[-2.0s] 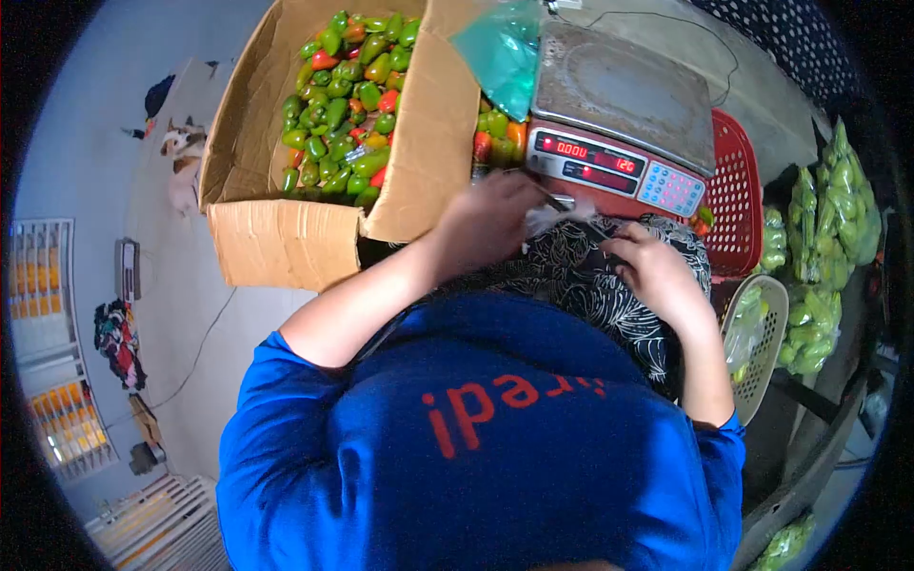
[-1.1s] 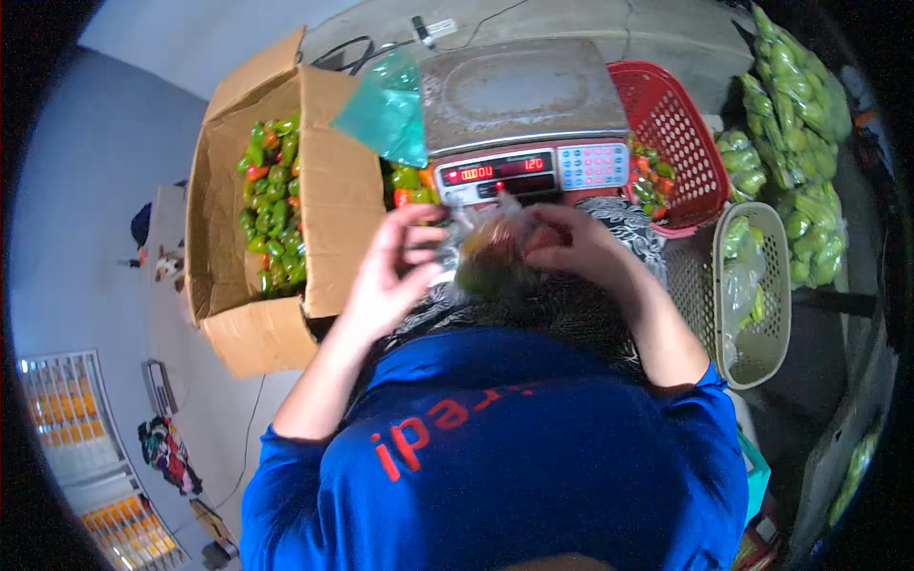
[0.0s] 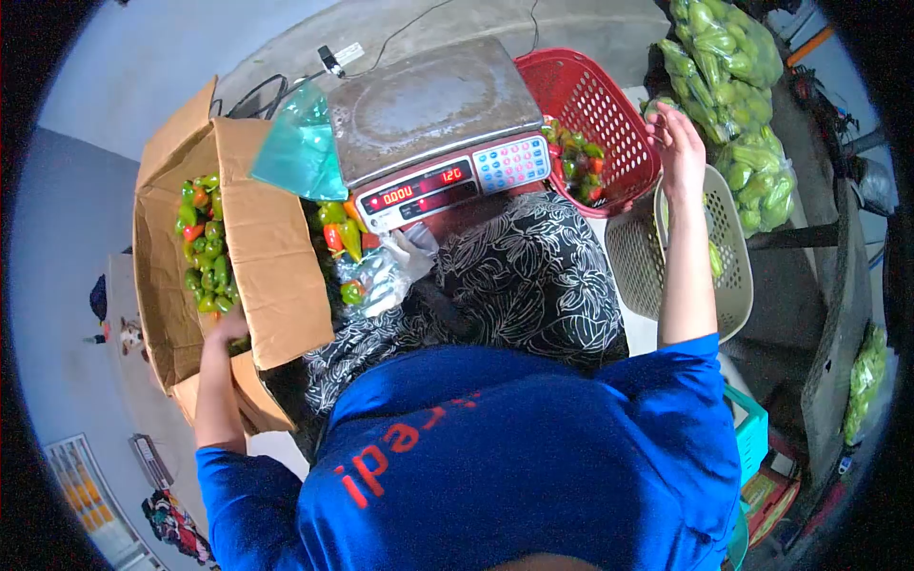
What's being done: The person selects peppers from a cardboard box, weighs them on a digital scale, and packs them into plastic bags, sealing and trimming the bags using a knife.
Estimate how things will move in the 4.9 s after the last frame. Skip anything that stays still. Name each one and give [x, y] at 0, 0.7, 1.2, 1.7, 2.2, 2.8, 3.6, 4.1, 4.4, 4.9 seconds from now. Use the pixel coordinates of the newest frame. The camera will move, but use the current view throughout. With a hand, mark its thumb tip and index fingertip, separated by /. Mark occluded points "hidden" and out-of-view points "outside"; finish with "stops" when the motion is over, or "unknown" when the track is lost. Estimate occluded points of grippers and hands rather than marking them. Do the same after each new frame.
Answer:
large knife with black handle: [433, 300] [433, 300] [433, 300] [433, 300] [392, 259] [380, 169] [314, 170] stops
clear plastic bag: [388, 274] [382, 274] [376, 282] [383, 281] [379, 280] [339, 238] [382, 287] [338, 290] [319, 303] [359, 276]
left hand: [257, 313]/[250, 295] [263, 304]/[258, 296] [203, 282]/[200, 275] [344, 276]/[330, 257] [352, 306]/[352, 303] [284, 321]/[284, 298] [340, 334]/[339, 326] [232, 313]/[236, 314] [219, 319]/[222, 317] [322, 333]/[315, 325]
right hand: [666, 114]/[656, 106] [384, 322]/[387, 317] [372, 260]/[365, 251] [352, 261]/[363, 256] [415, 300]/[389, 266] [452, 177]/[387, 153] [325, 283]/[310, 261] [400, 267]/[392, 256] [341, 282]/[322, 230] [332, 324]/[314, 307]

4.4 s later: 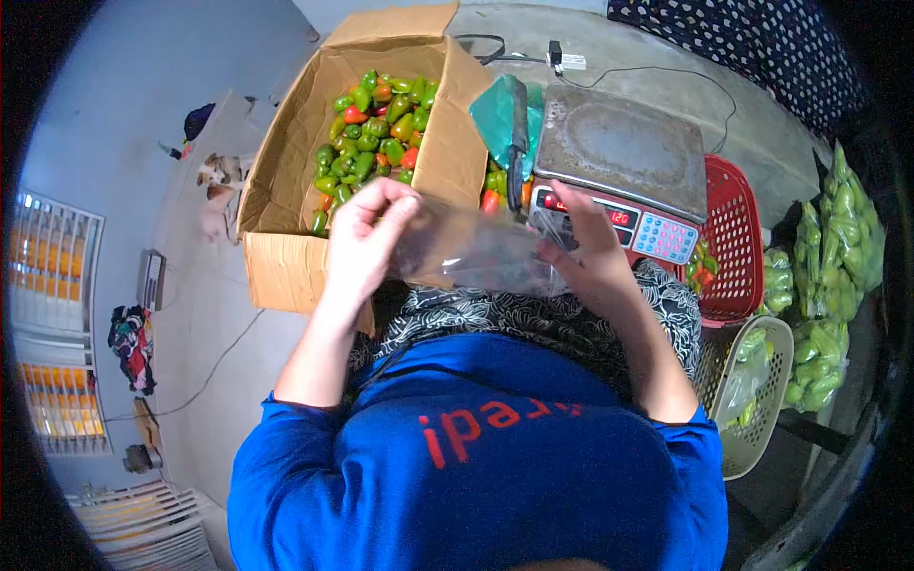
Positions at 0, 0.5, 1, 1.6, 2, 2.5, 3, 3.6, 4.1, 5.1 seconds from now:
large knife with black handle: [517, 143] [517, 143] [517, 143] [514, 139] [511, 141] [565, 83] [390, 156] [401, 149] [408, 149] [639, 95]
clear plastic bag: [478, 251] [525, 251] [518, 251] [483, 267] stops
green-orange pepper: hidden hidden [355, 113] [365, 94] [357, 103] [340, 122] [375, 149] [349, 146] [347, 135] [305, 135]
left hand: [414, 205]/[415, 205] [501, 279]/[503, 269] [494, 282]/[486, 276] [377, 106]/[371, 100] [383, 97]/[375, 86] [387, 136]/[397, 113] [442, 182]/[432, 174] [422, 176]/[412, 144] [405, 163]/[398, 131] [341, 137]/[350, 121]
right hand: [542, 249]/[555, 199] [523, 278]/[517, 255] [509, 292]/[526, 290] [496, 205]/[517, 181] [500, 188]/[504, 188] [484, 195]/[489, 171] [434, 210]/[453, 174] [449, 203]/[473, 182] [458, 191]/[484, 169] [627, 150]/[628, 176]

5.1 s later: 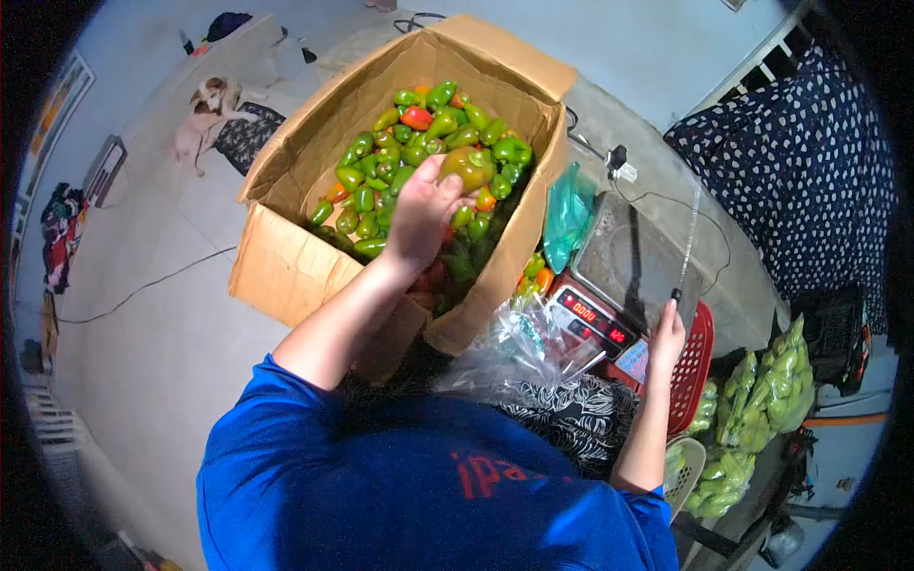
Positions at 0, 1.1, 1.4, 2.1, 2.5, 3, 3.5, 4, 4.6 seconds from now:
large knife with black handle: [688, 250] [574, 231] stops
clear plastic bag: [517, 347] [516, 369] [570, 416] [604, 388] [603, 340] [596, 417] [579, 399] [567, 393] [580, 389]
green-orange pepper: [467, 168] [479, 295] [492, 305] [525, 330] [545, 345] hidden hidden hidden [512, 353]
left hand: [470, 177]/[477, 159] [495, 264]/[504, 254] [542, 411]/[545, 398] [573, 349]/[563, 346] [564, 295]/[567, 305] [568, 356]/[542, 352] [551, 366]/[542, 361] [544, 353]/[537, 348] [531, 338]/[533, 334]
right hand: [666, 298]/[653, 315] [541, 377]/[551, 373] [586, 427]/[597, 406] [636, 400]/[626, 383] [602, 354]/[546, 362] [661, 381]/[606, 376] [614, 369]/[603, 377] [598, 377]/[594, 375] [625, 368]/[619, 383]

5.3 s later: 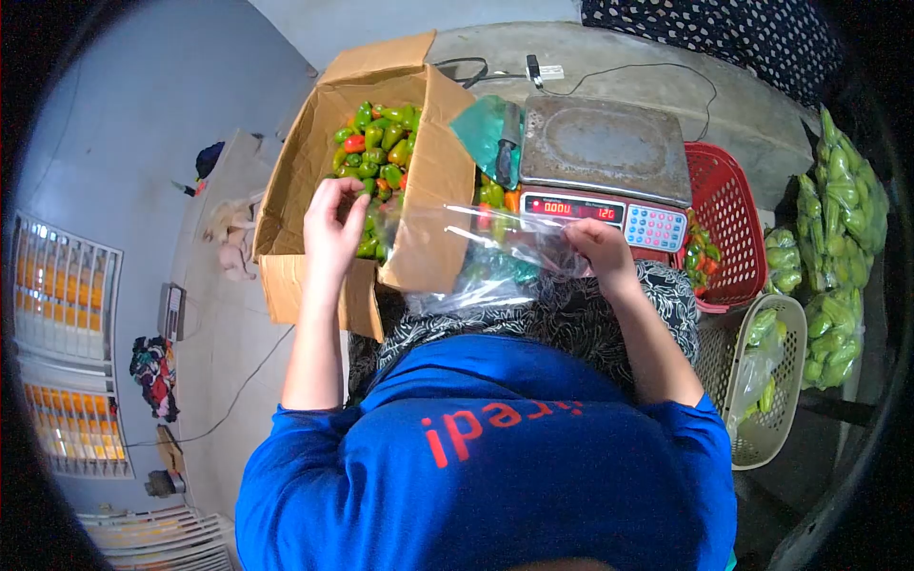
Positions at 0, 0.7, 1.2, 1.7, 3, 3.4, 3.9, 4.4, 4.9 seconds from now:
clear plastic bag: [483, 250] [535, 267] [528, 271] [526, 272] [518, 262] [533, 265] [524, 244] [519, 265] [524, 260]
green-orange pepper: [446, 270] [498, 288] [500, 283] [493, 270] hidden [479, 270] [492, 278] [518, 280] [524, 287]
left hand: [371, 203]/[365, 195] [521, 288]/[520, 282] [526, 284]/[523, 280] [514, 269]/[508, 269] [481, 241]/[478, 249] [508, 274]/[507, 269] [492, 243]/[513, 243] [520, 279]/[511, 242] [511, 271]/[505, 236]
right hand: [569, 229]/[569, 247] [545, 258]/[550, 266] [526, 285]/[542, 284] [534, 278]/[545, 271] [567, 241]/[563, 240] [557, 247]/[556, 242] [517, 288]/[507, 262] [539, 256]/[536, 253] [527, 271]/[524, 273]

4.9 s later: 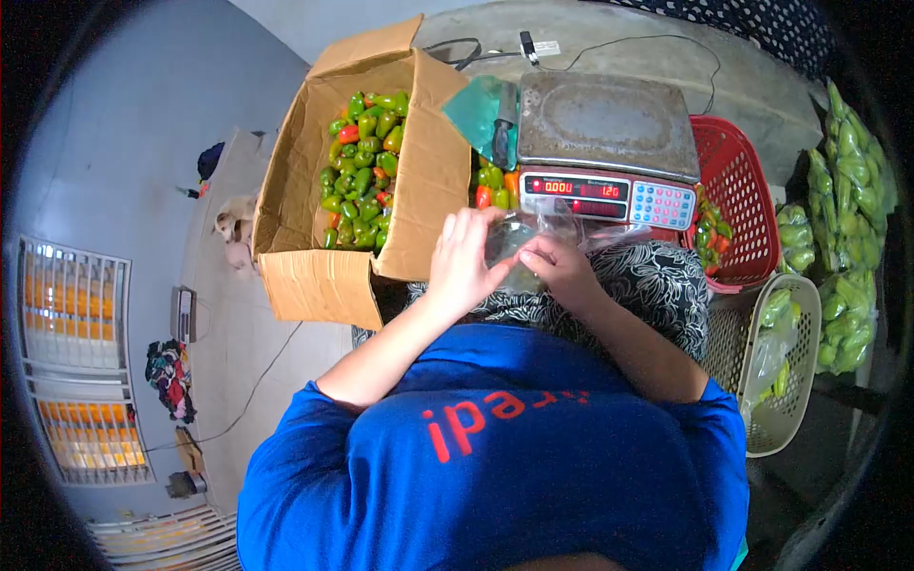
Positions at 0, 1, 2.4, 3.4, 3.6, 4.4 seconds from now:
clear plastic bag: [521, 246] [509, 246] [497, 241] [486, 243] [499, 243] [498, 222]
green-orange pepper: [523, 274] [513, 260] [502, 258] [493, 242] [504, 243] hidden
green pepper: hidden hidden hidden hidden [305, 172] [501, 230]
left hand: [509, 257]/[499, 221] [482, 229]/[490, 228] [484, 241]/[491, 225] [367, 192]/[348, 192] [289, 180]/[304, 167] [505, 249]/[497, 204]
right hand: [525, 257]/[523, 259] [540, 230]/[534, 228] [539, 254]/[513, 242] [536, 248]/[514, 224] [546, 250]/[524, 224] [510, 256]/[498, 208]

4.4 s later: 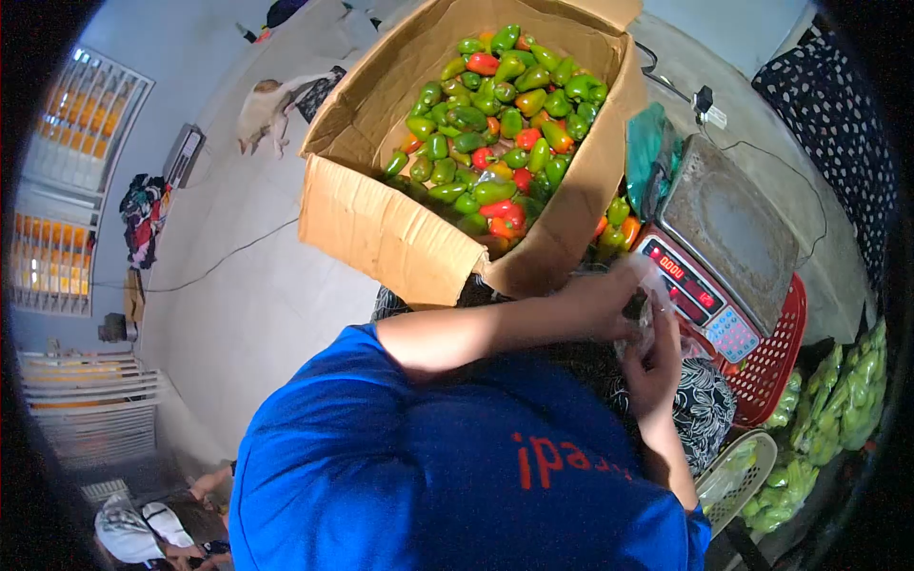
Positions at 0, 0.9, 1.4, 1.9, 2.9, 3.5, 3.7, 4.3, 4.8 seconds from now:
clear plastic bag: [640, 300] [606, 294] [612, 295] [609, 296] [638, 295] [638, 312] [642, 314] [626, 320] [639, 324]
red peppers: [503, 216] [497, 219] [493, 221] [488, 210] [569, 188] [629, 292] [644, 297] [640, 324] [631, 351]
left hand: [627, 327]/[642, 274] [514, 220]/[541, 182] [515, 197]/[531, 166] [493, 213]/[508, 198] [557, 203]/[556, 181] [627, 291]/[632, 280] [638, 294]/[645, 278] [619, 340]/[623, 322] [610, 343]/[614, 326]
right hand: [633, 342]/[656, 294] [622, 340]/[631, 292] [629, 341]/[636, 294] [627, 341]/[633, 294] [647, 333]/[667, 287] [649, 339]/[671, 295] [649, 345]/[674, 302] [600, 373]/[609, 332] [635, 350]/[651, 309]

